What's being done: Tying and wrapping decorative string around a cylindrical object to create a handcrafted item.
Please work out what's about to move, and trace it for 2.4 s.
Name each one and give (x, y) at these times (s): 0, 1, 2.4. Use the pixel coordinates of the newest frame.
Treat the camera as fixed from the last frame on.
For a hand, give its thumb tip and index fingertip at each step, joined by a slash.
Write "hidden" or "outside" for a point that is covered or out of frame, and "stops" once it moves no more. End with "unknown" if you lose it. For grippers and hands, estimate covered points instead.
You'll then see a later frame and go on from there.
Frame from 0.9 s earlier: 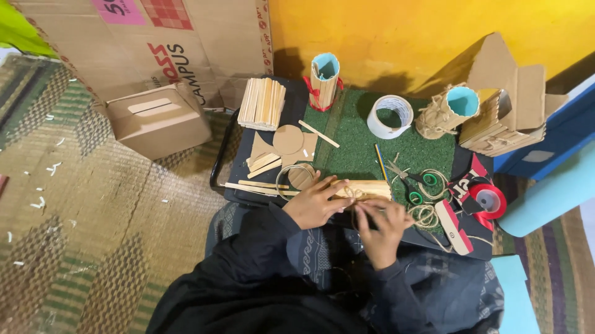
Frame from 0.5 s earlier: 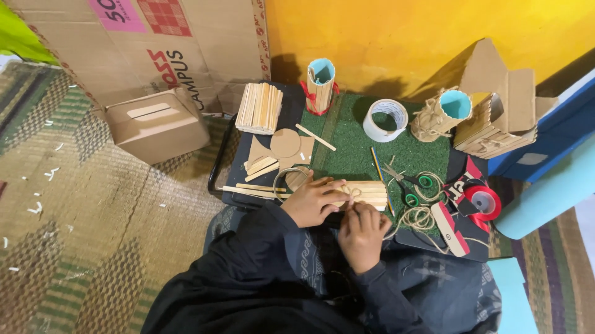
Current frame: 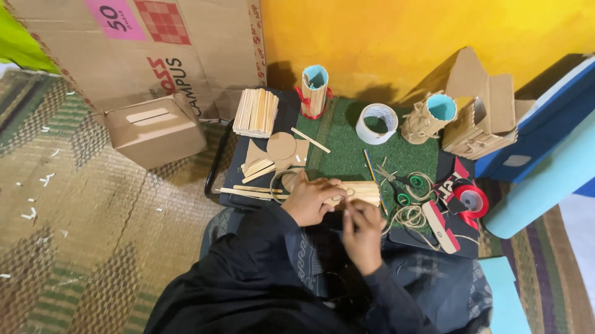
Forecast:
left hand: (332, 208)/(345, 193) (334, 189)/(333, 184) (337, 199)/(338, 189)

